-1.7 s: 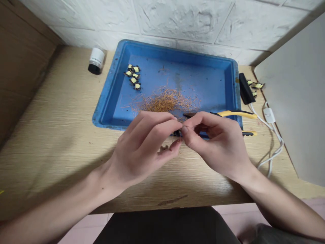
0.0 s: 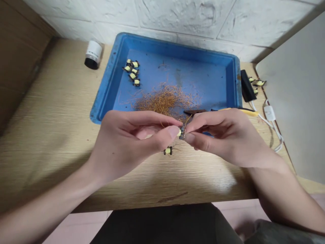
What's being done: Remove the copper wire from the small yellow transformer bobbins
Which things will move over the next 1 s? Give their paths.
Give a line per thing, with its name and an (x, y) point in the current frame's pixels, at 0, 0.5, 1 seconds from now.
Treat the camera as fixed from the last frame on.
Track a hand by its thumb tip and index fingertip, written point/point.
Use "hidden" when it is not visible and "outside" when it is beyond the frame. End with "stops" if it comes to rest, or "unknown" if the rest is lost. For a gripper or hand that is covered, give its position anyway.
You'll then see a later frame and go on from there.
right hand: (182, 140)/(182, 144) (182, 148)/(181, 149) (182, 140)/(182, 147)

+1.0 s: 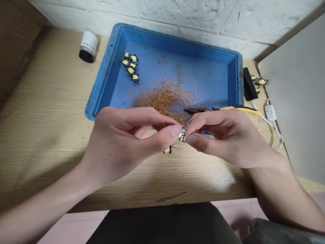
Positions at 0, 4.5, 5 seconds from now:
left hand: (174, 127)/(179, 133) (175, 139)/(170, 128) (184, 131)/(177, 125)
right hand: (182, 139)/(182, 146) (196, 149)/(189, 138) unknown

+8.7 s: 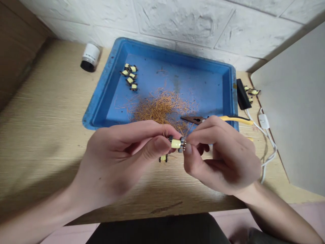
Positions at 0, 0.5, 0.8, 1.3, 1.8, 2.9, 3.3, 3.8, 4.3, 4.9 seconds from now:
small yellow and black transformer bobbin: (176, 144) (170, 133) (171, 136) (174, 138) (177, 143) (178, 142) (177, 141) (177, 146) (184, 152) (182, 151)
left hand: (175, 135)/(180, 145) (172, 127)/(175, 130) (175, 129)/(177, 131) (172, 131)/(180, 136) (175, 134)/(178, 151) (178, 139)/(176, 154) (176, 137)/(167, 155) (175, 141)/(167, 160) (181, 150)/(176, 167) (177, 145)/(174, 165)
right hand: (188, 140)/(186, 156) (205, 132)/(195, 140) (207, 117)/(199, 139) (205, 114)/(192, 125) (182, 147)/(189, 147) (178, 141)/(185, 144) (180, 140)/(189, 145) (185, 137)/(191, 151) (176, 144)/(192, 154) (173, 148)/(188, 154)

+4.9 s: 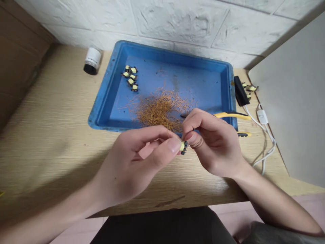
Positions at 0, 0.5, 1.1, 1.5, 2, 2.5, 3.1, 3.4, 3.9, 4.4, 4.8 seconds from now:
small yellow and black transformer bobbin: (182, 146) (173, 134) (161, 120) (154, 111) (136, 111) (99, 114) (114, 118) (135, 118) (127, 111) (139, 122) (144, 107)
yellow-handled needle-nose pliers: (209, 119) (209, 119) (216, 113) (231, 105) (222, 110) (184, 131) (185, 133) (188, 125) (193, 123) (188, 125) (233, 86)
right hand: (173, 142)/(188, 148) (234, 84)/(227, 87) (214, 120)/(211, 113) (221, 115)/(232, 114) (210, 137)/(189, 139) (182, 145)/(158, 137) (185, 145)/(162, 141) (181, 139)/(181, 148) (186, 135)/(190, 149) (188, 130)/(189, 150) (217, 101)/(211, 108)

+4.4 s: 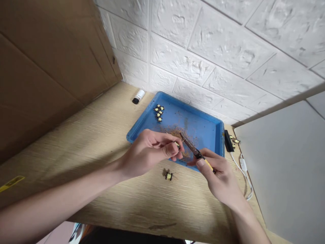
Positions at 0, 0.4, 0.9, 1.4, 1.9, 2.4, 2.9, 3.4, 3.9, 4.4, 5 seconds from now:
small yellow and black transformer bobbin: (177, 146) (175, 137) (177, 140) (177, 141) (178, 143) (178, 146) (177, 138) (180, 139) (181, 142) stops
yellow-handled needle-nose pliers: (198, 155) (224, 139) (205, 147) (207, 153) (200, 157) (202, 158) (214, 144) (207, 148) (203, 156) stops
left hand: (188, 149)/(182, 154) (184, 139)/(183, 142) (186, 139)/(186, 143) (182, 138)/(186, 142) (182, 142)/(185, 149) (182, 143)/(184, 151) (180, 137)/(185, 140) (184, 142)/(187, 135) (185, 143)/(186, 139) stops
right hand: (196, 158)/(191, 175) (214, 144)/(209, 147) (202, 157)/(203, 168) (203, 162)/(198, 167) (198, 167)/(202, 180) (195, 164)/(206, 180) (209, 149)/(208, 156) (203, 155)/(203, 163) (198, 162)/(196, 170) (198, 164)/(198, 174) (199, 163)/(200, 174)

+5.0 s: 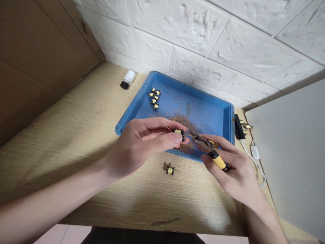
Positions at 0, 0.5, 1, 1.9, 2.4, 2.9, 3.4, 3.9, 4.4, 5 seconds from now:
small yellow and black transformer bobbin: (178, 134) (181, 136) (180, 143) (195, 192) (182, 153) (182, 162) (180, 160) (178, 142) (183, 159) (188, 176)
yellow-handled needle-nose pliers: (210, 150) (212, 151) (210, 153) (229, 133) (220, 141) (218, 135) (213, 140) (215, 144) (219, 157) (207, 154)
left hand: (183, 135)/(185, 131) (185, 139)/(189, 133) (189, 152)/(189, 154) (195, 191)/(190, 197) (191, 160)/(182, 172) (202, 178)/(182, 178) (191, 168)/(185, 168) (184, 148)/(181, 153) (193, 172)/(178, 175) (194, 189)/(179, 188)
right hand: (204, 156)/(205, 168) (201, 157)/(207, 169) (201, 160)/(208, 172) (218, 139)/(223, 156) (214, 149)/(215, 157) (212, 143)/(218, 147) (212, 148)/(210, 150) (209, 152)/(208, 156) (201, 164)/(201, 170) (191, 179)/(194, 180)

